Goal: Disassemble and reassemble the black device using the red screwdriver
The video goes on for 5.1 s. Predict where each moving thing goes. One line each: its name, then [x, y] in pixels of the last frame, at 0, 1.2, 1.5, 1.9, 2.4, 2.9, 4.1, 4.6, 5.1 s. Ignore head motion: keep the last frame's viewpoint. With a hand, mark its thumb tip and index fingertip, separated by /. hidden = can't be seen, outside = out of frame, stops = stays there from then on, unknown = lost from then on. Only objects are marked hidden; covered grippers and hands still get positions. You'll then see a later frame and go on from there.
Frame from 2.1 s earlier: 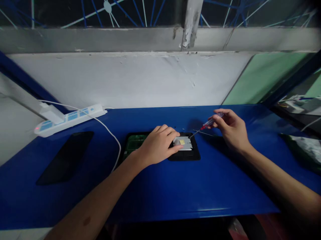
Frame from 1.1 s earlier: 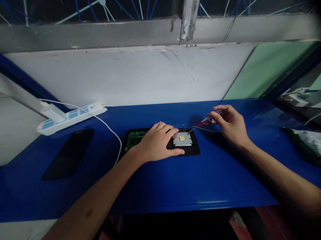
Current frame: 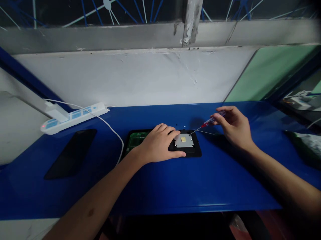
red screwdriver with clear handle: [208, 122] [199, 118] [194, 118] [197, 121] [198, 121] [199, 120] [200, 120] [192, 114] [190, 106]
black device cover with metal plate: [185, 143] [184, 143] [184, 143] [184, 143] [185, 144] [184, 143] [185, 144] [182, 138] [181, 131]
left hand: [186, 155]/[181, 134] [185, 158]/[181, 134] [184, 161]/[179, 132] [184, 161]/[179, 133] [184, 161]/[180, 134] [185, 161]/[179, 135] [184, 159]/[180, 135] [182, 152]/[176, 129] [180, 142]/[178, 125]
right hand: [213, 115]/[216, 111] [202, 117]/[199, 101] [202, 115]/[194, 103] [196, 118]/[196, 106] [198, 118]/[199, 107] [196, 119]/[199, 105] [197, 118]/[199, 102] [191, 111]/[189, 96] [193, 100]/[186, 90]

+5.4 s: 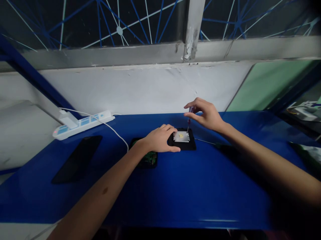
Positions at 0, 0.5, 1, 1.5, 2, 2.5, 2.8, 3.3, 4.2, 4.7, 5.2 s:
black device cover with metal plate: [182, 139] [183, 139] [182, 139] [182, 139] [182, 139] [185, 145] [185, 146] [185, 145] [183, 140] stops
left hand: [180, 150]/[179, 133] [181, 151]/[178, 132] [181, 153]/[178, 131] [181, 152]/[178, 131] [181, 152]/[178, 132] [185, 163]/[180, 140] [184, 165]/[181, 138] [181, 161]/[178, 125] [180, 154]/[176, 128] stops
right hand: [186, 115]/[184, 109] [188, 114]/[187, 109] [188, 115]/[186, 110] [192, 111]/[184, 101] [189, 115]/[186, 113] [190, 110]/[185, 98] [188, 112]/[188, 105] [186, 112]/[188, 107] [194, 112]/[192, 105] [194, 114]/[191, 108] [193, 116]/[190, 110]

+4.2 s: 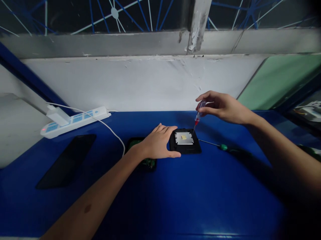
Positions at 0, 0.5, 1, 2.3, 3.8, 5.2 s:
left hand: [181, 157]/[177, 128] [182, 156]/[179, 129] [181, 155]/[179, 130] [193, 162]/[193, 143] [192, 155]/[192, 144] [191, 155]/[191, 143]
right hand: [199, 111]/[196, 103] [199, 113]/[195, 106] [198, 115]/[194, 108] [197, 115]/[194, 109] [198, 115]/[195, 110] [201, 117]/[197, 112]

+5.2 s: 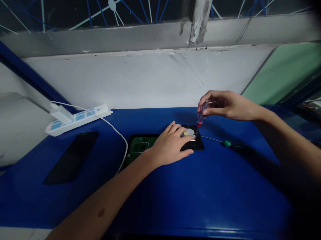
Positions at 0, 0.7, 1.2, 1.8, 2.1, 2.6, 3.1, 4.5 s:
red screwdriver with clear handle: [201, 117] [199, 119] [200, 120] [201, 121] [199, 122] [200, 123] stops
left hand: [193, 151]/[194, 140] [189, 152]/[184, 127] stops
right hand: [203, 113]/[199, 107] [204, 115]/[192, 108] [200, 117]/[196, 115] [198, 115]/[192, 111] [194, 116]/[192, 120] [193, 121]/[198, 120] [199, 124]/[194, 119] [191, 116]/[206, 121]

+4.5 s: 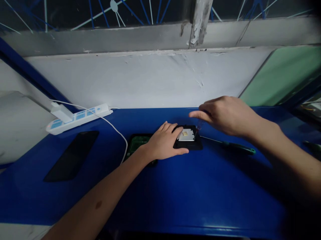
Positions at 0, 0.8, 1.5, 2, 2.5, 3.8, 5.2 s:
red screwdriver with clear handle: [200, 124] [200, 125] [200, 125] [199, 125] [200, 122] [183, 117] [188, 121]
black device cover with metal plate: [187, 137] [187, 137] [187, 137] [187, 137] [187, 137] [191, 144] [191, 144]
left hand: [189, 152]/[184, 128] [189, 152]/[183, 128] [189, 152]/[184, 128] [189, 152]/[183, 128] [189, 152]/[184, 128] [161, 127]/[166, 121] [172, 139]/[179, 137]

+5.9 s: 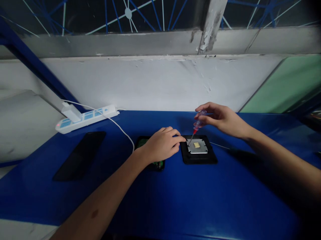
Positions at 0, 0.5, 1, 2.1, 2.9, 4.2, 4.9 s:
left hand: [179, 143]/[185, 142] [179, 143]/[185, 143] [179, 143]/[185, 142] [179, 143]/[185, 143] [181, 146]/[188, 146] [182, 147]/[189, 149] [182, 147]/[189, 149]

